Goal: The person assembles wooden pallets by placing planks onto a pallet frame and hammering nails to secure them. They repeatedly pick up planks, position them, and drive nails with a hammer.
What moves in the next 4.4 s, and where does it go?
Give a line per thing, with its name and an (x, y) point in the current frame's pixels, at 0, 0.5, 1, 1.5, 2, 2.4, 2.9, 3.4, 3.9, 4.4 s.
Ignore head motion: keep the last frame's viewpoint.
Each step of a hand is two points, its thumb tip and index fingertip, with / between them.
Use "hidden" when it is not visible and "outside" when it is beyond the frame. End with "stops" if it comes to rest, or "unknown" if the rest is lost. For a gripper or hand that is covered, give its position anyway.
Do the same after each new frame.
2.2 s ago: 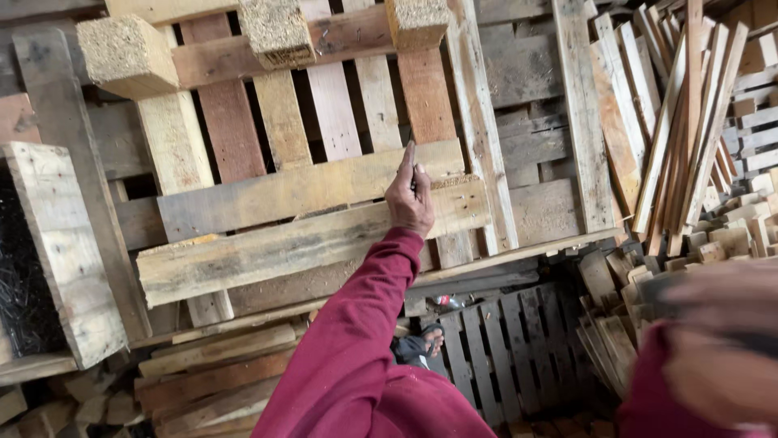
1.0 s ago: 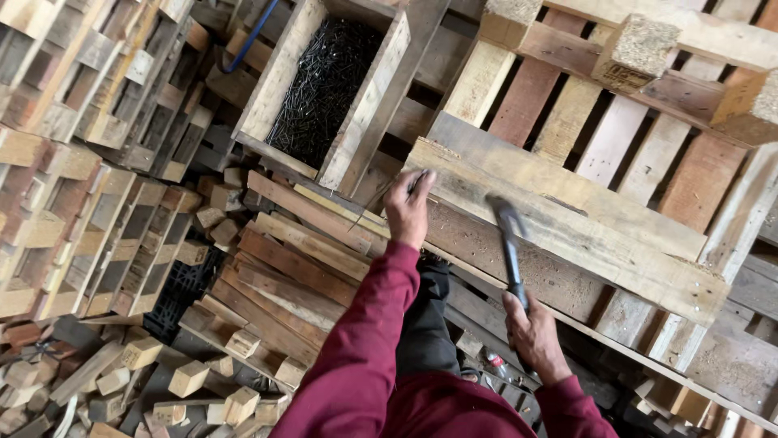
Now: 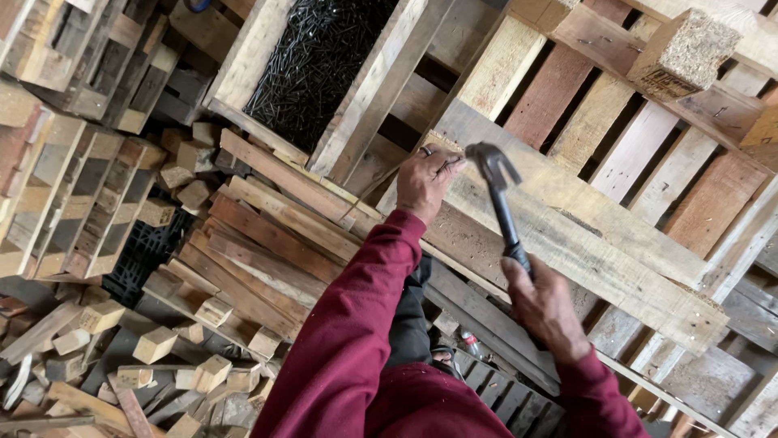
claw hammer with black grip: (508, 231) (517, 262) (520, 249) (628, 201) (729, 279) (709, 222) (751, 231) (553, 203) (514, 218) (512, 250)
handful of dark nails: (440, 161) (388, 123) (390, 125) (392, 127) (394, 129) (394, 127) (394, 124) (394, 122) (397, 182) (409, 188)
left hand: (461, 160)/(457, 158) (413, 107)/(412, 127) (420, 113)/(415, 128) (411, 118)/(411, 136) (405, 114)/(402, 125) (395, 115)/(396, 123) (398, 114)/(394, 106) (398, 115)/(394, 119) (383, 149)/(388, 155) (400, 170)/(411, 173)
right hand: (510, 266)/(506, 272) (521, 296)/(513, 311) (518, 284)/(514, 301) (593, 260)/(555, 277) (686, 282)/(631, 281) (639, 239)/(615, 261) (688, 241)/(636, 239) (541, 260)/(537, 271) (517, 267)/(512, 276) (517, 292)/(515, 307)

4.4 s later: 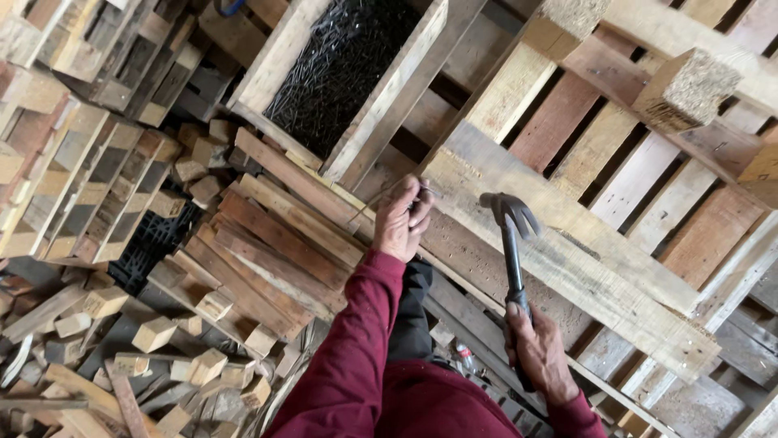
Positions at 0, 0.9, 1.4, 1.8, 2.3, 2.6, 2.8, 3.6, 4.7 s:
claw hammer with black grip: (512, 268) (511, 273) (508, 280) (502, 268) (508, 279) (517, 278) (515, 255) (513, 208) (511, 182)
handful of dark nails: (417, 201) (377, 72) (415, 178) (436, 229) (420, 214) (419, 193) (419, 185) (416, 177) hidden
left hand: (409, 183)/(420, 187) (391, 72)/(392, 93) (408, 153)/(417, 145) (428, 205)/(436, 203) (418, 188)/(421, 195) (429, 185)/(426, 175) (427, 172)/(422, 161) (422, 165)/(427, 158) (408, 197)/(423, 192)
right hand: (514, 309)/(511, 323) (504, 300)/(503, 318) (501, 313)/(499, 320) (497, 305)/(494, 319) (510, 308)/(509, 321) (517, 305)/(519, 317) (529, 292)/(528, 296) (529, 249)/(535, 254) (548, 199)/(556, 211)

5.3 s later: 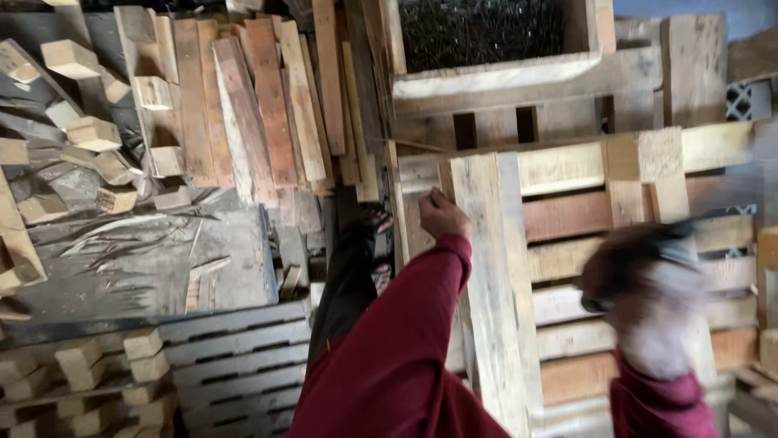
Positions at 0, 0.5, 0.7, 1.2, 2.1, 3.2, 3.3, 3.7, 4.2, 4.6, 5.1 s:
claw hammer with black grip: (675, 231) (564, 271) (477, 377) (403, 427) (372, 376) outside outside outside outside (417, 398) (428, 388)
handful of dark nails: hidden hidden (424, 230) (476, 314) (477, 329) (507, 303) (505, 302) (506, 301) (511, 305) (515, 308) (459, 282)
left hand: (431, 184)/(440, 189) (427, 193)/(433, 196) (428, 206)/(437, 210) (493, 324)/(488, 323) (466, 348)/(475, 349) (515, 310)/(509, 307) (514, 310)/(507, 307) (517, 307)/(508, 306) (524, 309)/(512, 309) (523, 314)/(531, 312) (477, 279)/(481, 287)
right hand: (636, 289)/(606, 268) (536, 322)/(519, 333) (464, 396)/(453, 400) (383, 433)/(372, 429) (358, 368)/(341, 362) outside/(384, 436) outside outside outside (389, 399)/(372, 393) (396, 389)/(378, 380)

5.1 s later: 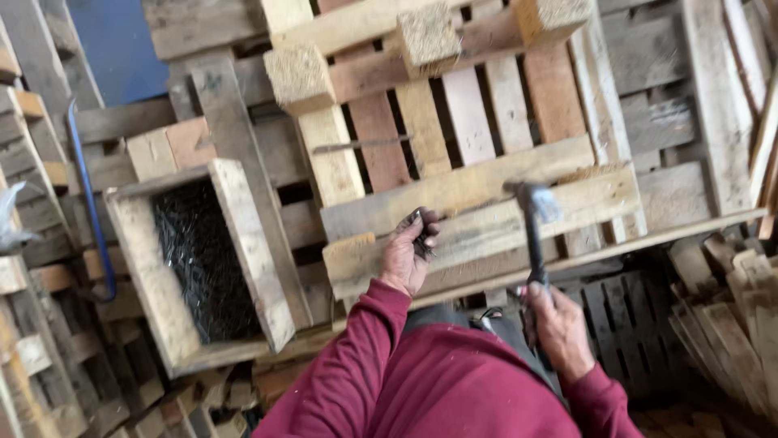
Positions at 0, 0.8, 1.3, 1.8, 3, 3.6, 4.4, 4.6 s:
claw hammer with black grip: (535, 255) (559, 310) (533, 302) (525, 294) (565, 306) (734, 383) (576, 314) (578, 285)
handful of dark nails: (423, 236) (455, 290) (447, 229) (436, 218) (446, 223) (405, 200) (394, 209) (387, 218)
left hand: (417, 218)/(425, 212) (449, 268)/(449, 272) (467, 227)/(462, 221) (447, 217)/(451, 216) (472, 226)/(471, 215) (408, 195)/(409, 192) (392, 202)/(397, 195) (387, 210)/(373, 198)
right hand: (535, 294)/(527, 308) (540, 311)/(540, 323) (526, 318)/(523, 330) (521, 309)/(521, 318) (567, 316)/(552, 322) (698, 336)/(662, 331) (546, 310)/(543, 315) (582, 307)/(574, 313)

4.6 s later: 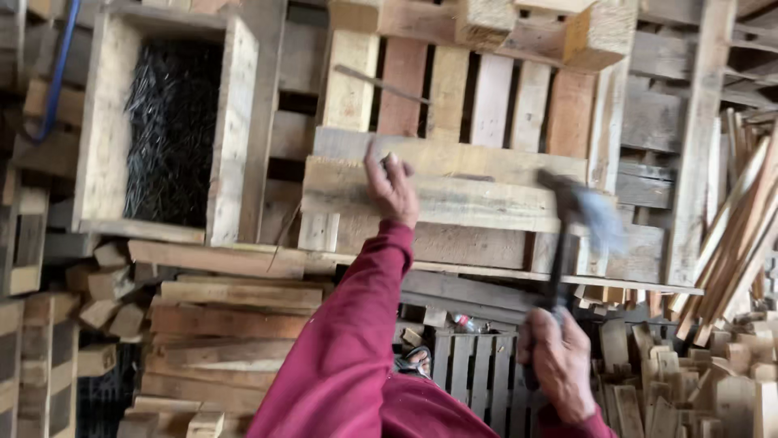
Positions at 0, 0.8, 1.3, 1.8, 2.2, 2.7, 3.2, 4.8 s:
claw hammer with black grip: (560, 268) (473, 305) (522, 279) (567, 193) (553, 174) stops
pale plank with one gray end: (450, 159) (448, 185) (455, 188) (420, 96) (476, 45) (477, 21) outside (480, 44)
handful of dark nails: (388, 164) hidden hidden (361, 77) (390, 8) (413, 26) hidden hidden
left hand: (392, 156)/(382, 139) (420, 189)/(402, 169) (423, 170)/(409, 161) (382, 98)/(377, 85) (413, 41)/(407, 31) (452, 26)/(415, 20) outside (472, 89)/(467, 16)
right hand: (542, 314)/(530, 321) (459, 338)/(463, 357) (523, 317)/(525, 331) (584, 232)/(582, 213) (617, 80)/(605, 83) (604, 49)/(608, 55) (511, 180)/(503, 186) (604, 88)/(601, 86)

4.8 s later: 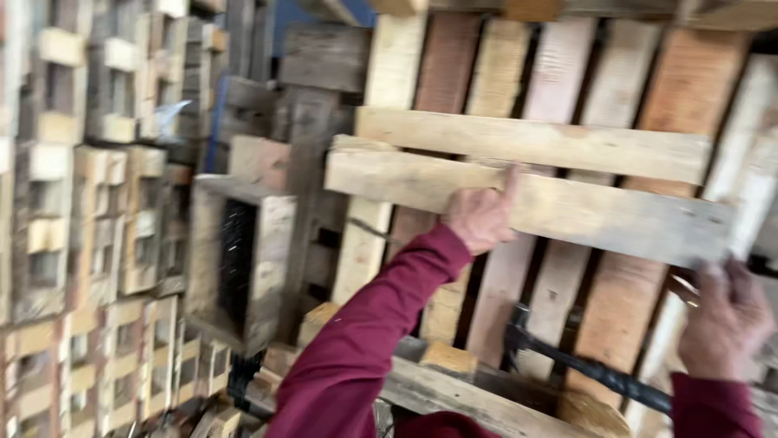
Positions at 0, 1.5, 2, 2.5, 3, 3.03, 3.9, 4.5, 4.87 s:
claw hammer with black grip: (581, 365) (581, 365) (593, 377) (597, 375) (564, 379) (570, 378) (655, 349) (668, 338) (760, 387)
pale plank with one gray end: (517, 201) (498, 213) stops
handful of dark nails: hidden (483, 223) (535, 326) (553, 362) (609, 253) (609, 238) (632, 206) (647, 226) (659, 220)
left hand: (511, 238)/(510, 161) (523, 249)/(499, 191) (534, 307)/(556, 297) (553, 339)/(557, 339) (632, 263)/(630, 264) (637, 249)/(631, 250) (662, 209)/(647, 210) (676, 233)/(668, 227) (688, 240)/(692, 229)
right hand: (717, 270)/(716, 260) (702, 268)/(709, 255) (583, 383)/(593, 360) (576, 377)/(606, 351) (567, 407)/(587, 411) (572, 409)/(590, 411) (634, 377)/(661, 384) (625, 373)/(642, 379) (667, 412)/(674, 411)

